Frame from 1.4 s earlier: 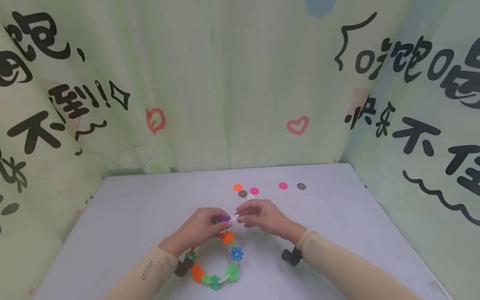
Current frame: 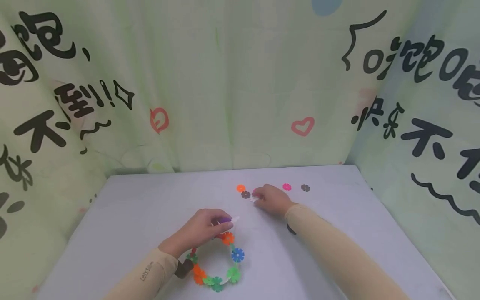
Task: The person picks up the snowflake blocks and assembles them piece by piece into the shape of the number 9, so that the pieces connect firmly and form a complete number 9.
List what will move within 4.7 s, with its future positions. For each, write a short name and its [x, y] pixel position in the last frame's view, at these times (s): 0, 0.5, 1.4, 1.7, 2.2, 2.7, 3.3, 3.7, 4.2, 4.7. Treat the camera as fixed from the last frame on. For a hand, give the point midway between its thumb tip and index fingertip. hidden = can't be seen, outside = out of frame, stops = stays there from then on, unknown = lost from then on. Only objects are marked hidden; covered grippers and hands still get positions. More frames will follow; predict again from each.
white snowflake block: [254, 198] [254, 200] [249, 210] [245, 215] [245, 217] [243, 219] [240, 217] [237, 218] stops
right hand: [260, 198] [261, 199] [256, 208] [252, 212] [252, 214] [249, 217] [250, 212] [285, 197] [313, 188] [309, 188]

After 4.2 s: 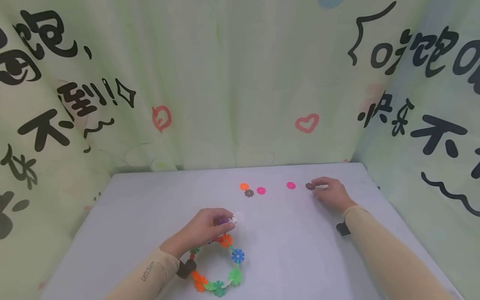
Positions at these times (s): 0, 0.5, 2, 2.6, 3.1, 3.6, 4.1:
brown snowflake block: [311, 186] [310, 190] [248, 218] [245, 218] stops
right hand: [317, 187] [314, 187] [257, 217] [255, 217] stops

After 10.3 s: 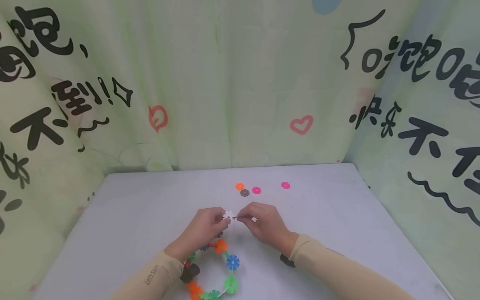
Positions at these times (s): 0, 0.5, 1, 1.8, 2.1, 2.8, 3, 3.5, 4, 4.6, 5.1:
white snowflake block: [228, 217] [227, 217] [223, 215] [221, 216] [220, 217] [219, 217] [220, 216] [220, 219] stops
brown snowflake block: [236, 217] [234, 218] [232, 216] [231, 217] [230, 218] [229, 217] [230, 217] [230, 220] stops
pink snowflake block: [257, 190] [257, 190] [257, 190] [256, 192] [256, 193] [251, 205] [244, 215] [238, 219] stops
right hand: [244, 217] [243, 217] [264, 202] [262, 190] [262, 193] [257, 203] [251, 212] [244, 217] [244, 217] [250, 213] [287, 191]

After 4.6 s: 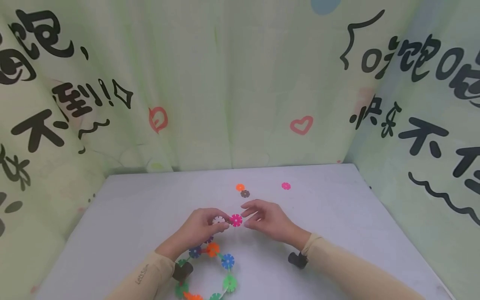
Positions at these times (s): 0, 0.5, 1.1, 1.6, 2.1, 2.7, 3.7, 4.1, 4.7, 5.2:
pink snowflake block: [286, 186] [286, 186] [286, 186] [287, 190] [289, 192] [270, 203] [246, 218] [245, 219] [243, 220] [242, 221]
right hand: [250, 214] [287, 191] [294, 185] [291, 188] [294, 191] [277, 202] [253, 217] [252, 219] stops

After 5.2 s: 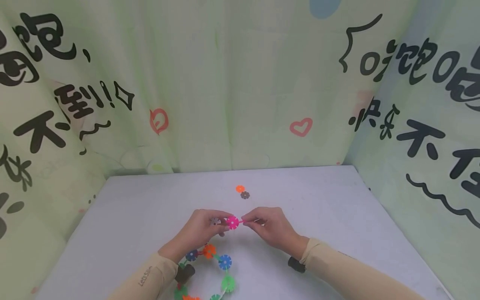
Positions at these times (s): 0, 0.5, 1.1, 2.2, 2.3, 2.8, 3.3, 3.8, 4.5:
brown snowflake block: [245, 195] [245, 195] [245, 195] [244, 195] [245, 196] [244, 198] [246, 210] [244, 213] [243, 216]
right hand: [250, 221] [247, 220] [262, 198] [251, 196] [252, 196] [253, 196] [252, 207] [251, 211] [251, 212]

